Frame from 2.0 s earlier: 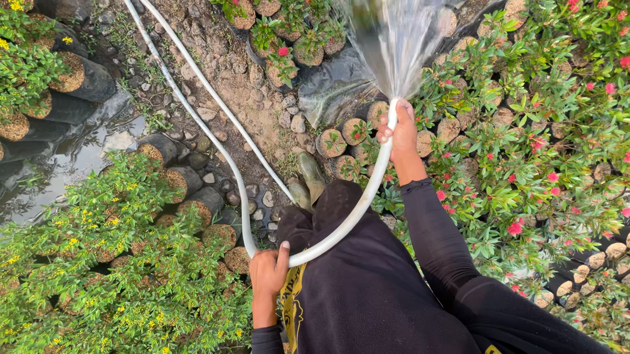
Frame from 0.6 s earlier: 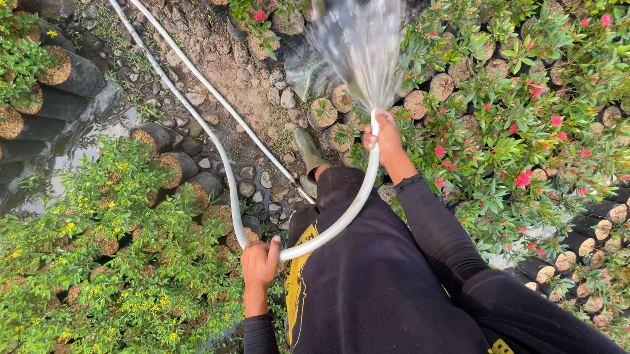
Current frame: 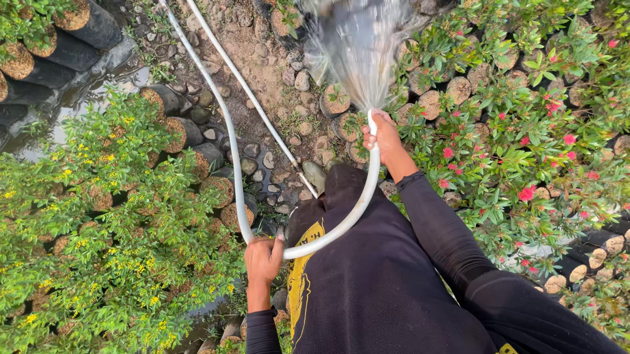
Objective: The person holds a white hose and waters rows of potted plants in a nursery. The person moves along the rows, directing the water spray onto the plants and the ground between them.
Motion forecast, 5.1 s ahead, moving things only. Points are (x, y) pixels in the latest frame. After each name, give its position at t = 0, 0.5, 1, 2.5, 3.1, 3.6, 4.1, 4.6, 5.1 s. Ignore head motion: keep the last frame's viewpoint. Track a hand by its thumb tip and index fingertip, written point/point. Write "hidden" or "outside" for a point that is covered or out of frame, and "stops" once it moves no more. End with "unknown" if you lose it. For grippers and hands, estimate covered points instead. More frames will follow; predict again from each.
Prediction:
white garden hose: (350, 221) (372, 235) (405, 223) outside outside (444, 306) (421, 252) (424, 245) (428, 252)
left hand: (282, 236)/(280, 247) (309, 259)/(306, 271) (347, 260)/(344, 269) outside outside outside (394, 319)/(404, 331) (399, 309)/(411, 324) (401, 317)/(413, 334)
right hand: (375, 114)/(373, 112) (384, 120)/(383, 119) (408, 98)/(408, 95) (473, 299)/(473, 295) (466, 289)/(466, 286) (439, 213)/(439, 210) (414, 138)/(411, 143) (413, 134)/(410, 135) (417, 154)/(415, 151)

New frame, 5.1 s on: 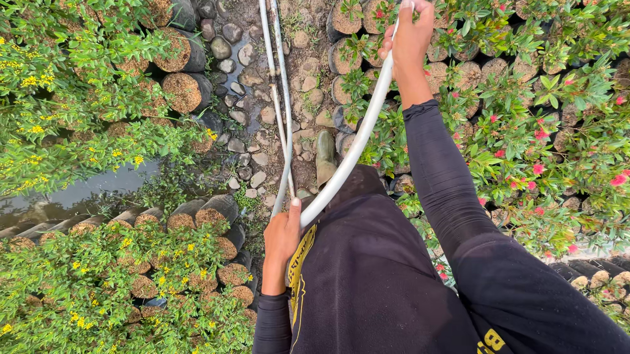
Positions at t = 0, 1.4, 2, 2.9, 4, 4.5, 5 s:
white garden hose: (361, 140) (364, 173) (373, 125) (375, 142) (361, 179) (370, 162) (382, 151)
left hand: (294, 200)/(299, 233) (291, 220)/(289, 243) (291, 167)/(287, 195) (296, 179)/(287, 207) (293, 195)/(283, 215) (298, 182)/(285, 211) (303, 180)/(292, 207)
right hand: (407, 6)/(407, 6) (408, 64)/(407, 65) outside (442, 15)/(440, 16) (401, 83)/(398, 82) (421, 45)/(417, 45) (449, 19)/(443, 19)

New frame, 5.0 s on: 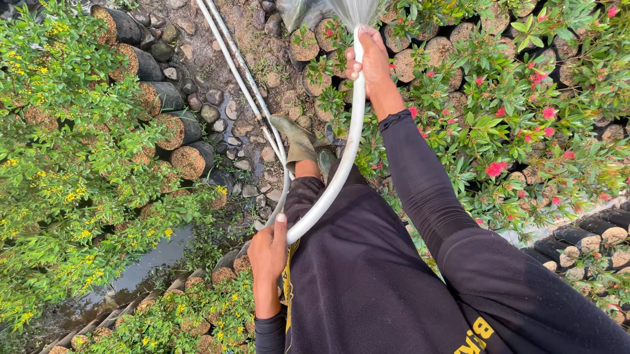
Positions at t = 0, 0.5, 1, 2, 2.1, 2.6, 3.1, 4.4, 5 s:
white garden hose: (345, 165) (367, 166) (376, 186) (369, 225) (372, 221) (380, 227) (396, 233) (372, 266) (370, 264)
left hand: (280, 216)/(284, 241) (296, 214)/(296, 240) (306, 222)/(305, 240) (300, 255)/(296, 282) (301, 256)/(297, 282) (311, 265)/(307, 285) (321, 271)/(315, 289) (296, 286)/(293, 305) (299, 286)/(298, 304)
right hand: (362, 31)/(359, 32) (401, 33)/(396, 33) (406, 62)/(402, 61) (389, 107)/(387, 107) (396, 105)/(393, 105) (415, 103)/(410, 103) (451, 116)/(447, 113) (418, 169)/(414, 167) (410, 163)/(407, 162)

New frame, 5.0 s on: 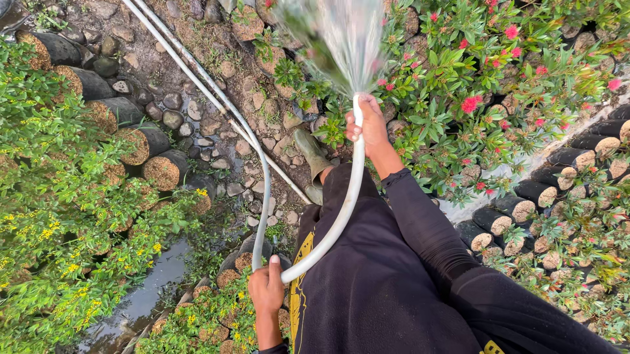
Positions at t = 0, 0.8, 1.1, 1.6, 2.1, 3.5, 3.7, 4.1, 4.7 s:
white garden hose: (344, 216) (358, 218) (362, 222) (352, 257) (365, 297) outside outside outside outside
left hand: (275, 257)/(282, 277) (282, 246)/(283, 270) (286, 251)/(288, 274) (283, 293)/(290, 307) (298, 327)/(301, 334) outside outside outside outside
right hand: (362, 99)/(359, 99) (385, 107)/(382, 108) (387, 109)/(383, 109) (349, 147)/(346, 147) (370, 190)/(369, 188) outside outside outside outside

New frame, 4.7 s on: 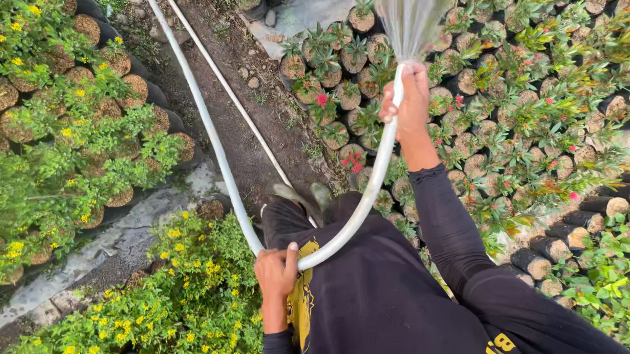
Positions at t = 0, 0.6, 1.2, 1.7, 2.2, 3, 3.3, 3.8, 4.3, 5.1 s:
white garden hose: (366, 202) outside (455, 328) (441, 225) (346, 109) outside outside outside outside outside
left hand: (294, 246)/(292, 256) outside outside (349, 265)/(341, 279) (247, 147)/(242, 173) outside outside outside outside outside
right hand: (407, 70)/(404, 70) (423, 282)/(419, 278) (532, 240)/(530, 236) (539, 144)/(536, 141) (458, 23)/(454, 21) outside outside outside outside outside

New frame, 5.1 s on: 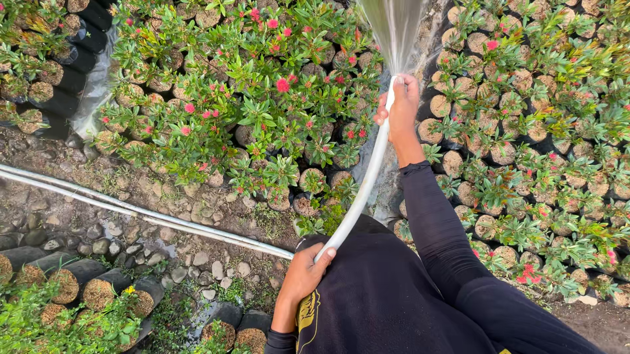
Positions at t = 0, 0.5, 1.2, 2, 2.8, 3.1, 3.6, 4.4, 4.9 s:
white garden hose: (371, 175) (373, 173) (367, 167) (411, 174) (366, 169) (384, 173) (379, 162) (391, 140) (410, 140)
left hand: (333, 249)/(326, 264) (332, 246)/(325, 261) (332, 202)/(328, 224) (353, 260)/(342, 263) (400, 273)/(408, 280) (388, 280)/(397, 281) (308, 254)/(307, 259) (354, 208)/(348, 223) (380, 199)/(365, 206)
right hand: (400, 81)/(397, 79) (401, 79)/(398, 78) (413, 92)/(409, 87) (427, 98)/(425, 101) (392, 28)/(392, 37) (412, 20)/(412, 32) (451, 25)/(436, 43) (426, 32)/(423, 33) (435, 44)/(434, 41)

